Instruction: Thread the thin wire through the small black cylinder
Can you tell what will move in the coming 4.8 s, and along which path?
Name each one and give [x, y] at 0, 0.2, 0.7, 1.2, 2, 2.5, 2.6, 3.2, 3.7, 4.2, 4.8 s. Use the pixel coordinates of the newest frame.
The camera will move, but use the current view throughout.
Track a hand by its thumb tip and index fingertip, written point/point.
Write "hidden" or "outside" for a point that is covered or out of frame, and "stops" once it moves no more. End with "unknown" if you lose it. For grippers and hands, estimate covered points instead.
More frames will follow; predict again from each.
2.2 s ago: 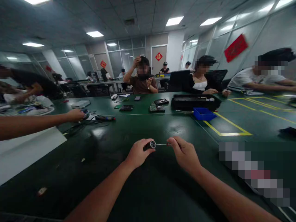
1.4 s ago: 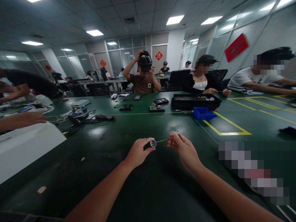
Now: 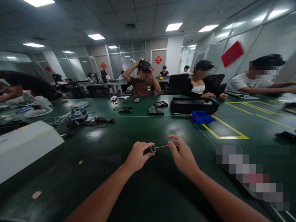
right hand: [169, 142]/[166, 137] [169, 141]/[165, 141] [170, 140]/[165, 139] [170, 140]/[167, 137] [172, 137]/[168, 139] [173, 138]/[169, 140] [173, 138]/[169, 140] [170, 142]/[167, 145] [170, 140]/[166, 139] [173, 137]/[170, 140] [172, 139]/[169, 141]

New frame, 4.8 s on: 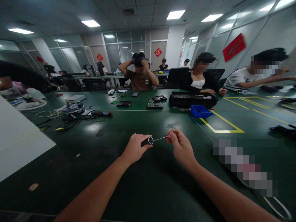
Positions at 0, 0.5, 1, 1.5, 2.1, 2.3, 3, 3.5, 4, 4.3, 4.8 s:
right hand: [171, 132]/[167, 134] [169, 134]/[167, 136] [166, 135]/[165, 137] [164, 133]/[162, 134] [165, 133]/[160, 133] [164, 134]/[162, 132] [167, 131]/[165, 135] [168, 131]/[165, 135] [166, 136]/[161, 137] [166, 136]/[162, 132] [165, 135]/[162, 134]

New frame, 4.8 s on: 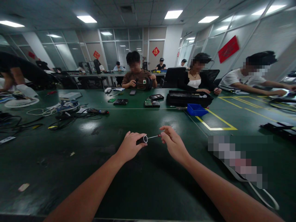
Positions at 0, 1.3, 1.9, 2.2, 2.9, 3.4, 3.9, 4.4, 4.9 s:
right hand: [162, 132]/[159, 131] [167, 126]/[164, 130] [166, 128]/[163, 130] [166, 128]/[163, 130] [164, 131]/[159, 135] [166, 131]/[163, 129] [169, 126]/[167, 130] [166, 129]/[163, 131] [165, 129]/[162, 131]

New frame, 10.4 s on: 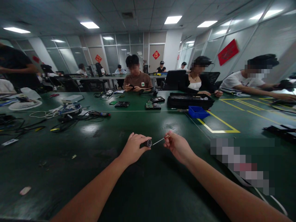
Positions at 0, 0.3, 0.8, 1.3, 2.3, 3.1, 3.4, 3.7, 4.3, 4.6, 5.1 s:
right hand: [168, 130]/[166, 135] [168, 130]/[165, 134] [166, 132]/[163, 135] [165, 133]/[164, 136] [164, 138]/[161, 142] [167, 129]/[165, 135] [169, 130]/[166, 134] [166, 133]/[164, 135] [164, 136]/[160, 137] [166, 136]/[161, 136] [170, 129]/[166, 134]

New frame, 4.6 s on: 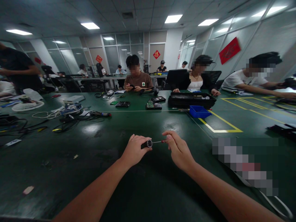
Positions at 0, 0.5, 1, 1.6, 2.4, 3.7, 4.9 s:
right hand: [168, 136]/[162, 135] [172, 129]/[168, 133] [170, 132]/[167, 134] [159, 144]/[164, 147] [165, 137]/[161, 134] [165, 137]/[163, 134] [166, 136]/[164, 137]

